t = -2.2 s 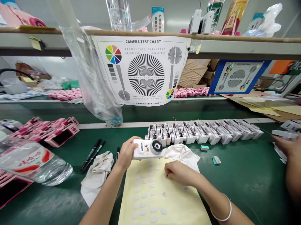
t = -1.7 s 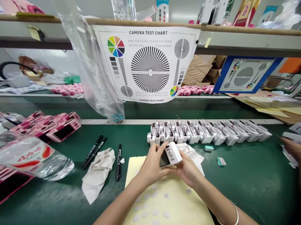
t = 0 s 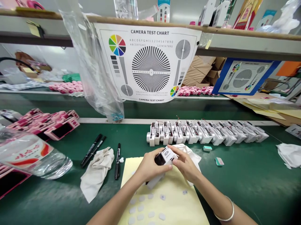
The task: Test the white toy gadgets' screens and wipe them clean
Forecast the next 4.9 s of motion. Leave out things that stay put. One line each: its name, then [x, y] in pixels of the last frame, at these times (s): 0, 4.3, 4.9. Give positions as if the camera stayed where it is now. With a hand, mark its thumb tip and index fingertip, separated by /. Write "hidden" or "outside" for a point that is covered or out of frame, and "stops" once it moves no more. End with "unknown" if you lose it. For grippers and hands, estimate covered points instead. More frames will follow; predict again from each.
left hand: [170, 166]/[170, 152] [150, 145]/[152, 141] [153, 146]/[158, 143]
right hand: [173, 161]/[167, 146] [172, 162]/[170, 158] [172, 154]/[170, 146]

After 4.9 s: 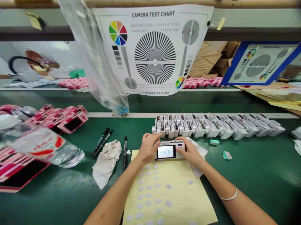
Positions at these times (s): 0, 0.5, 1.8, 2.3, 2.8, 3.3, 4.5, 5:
white toy camera with flip screen: [170, 151] [173, 148] [174, 151] [175, 145] stops
left hand: [159, 140]/[163, 136] [165, 158]/[165, 144] [167, 159]/[166, 144] [165, 150]/[164, 138] [165, 150]/[165, 139] [166, 151]/[165, 139] stops
right hand: [177, 148]/[176, 140] [182, 141]/[178, 138] [182, 143]/[180, 141] [183, 149]/[181, 136] [183, 149]/[181, 133] [182, 149]/[181, 136] [185, 149]/[183, 133] [185, 149]/[183, 133]

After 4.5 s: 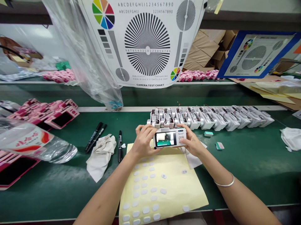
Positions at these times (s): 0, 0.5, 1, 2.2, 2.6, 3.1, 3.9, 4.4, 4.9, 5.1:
right hand: [179, 141]/[177, 125] [179, 141]/[177, 126] [179, 138]/[178, 128] [179, 137]/[178, 127] [178, 137]/[178, 128] [179, 135]/[179, 129] stops

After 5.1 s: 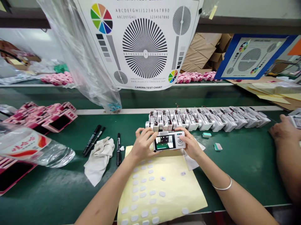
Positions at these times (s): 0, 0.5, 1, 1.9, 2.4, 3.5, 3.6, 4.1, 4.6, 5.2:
right hand: [178, 136]/[176, 130] [178, 136]/[176, 130] [178, 136]/[176, 130] [177, 145]/[175, 128] [175, 145]/[174, 129] [175, 146]/[174, 130] [175, 145]/[174, 129] [176, 138]/[175, 132] stops

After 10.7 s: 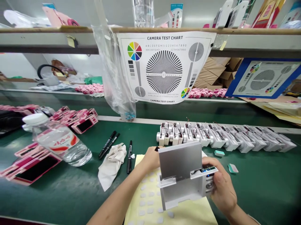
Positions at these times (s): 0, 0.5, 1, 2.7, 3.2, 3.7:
white toy camera with flip screen: [186, 178] [188, 174] [195, 182] [173, 172] [170, 171] [176, 173]
right hand: [216, 172]/[199, 164] [219, 170]/[203, 160] [227, 193]/[209, 174] unknown

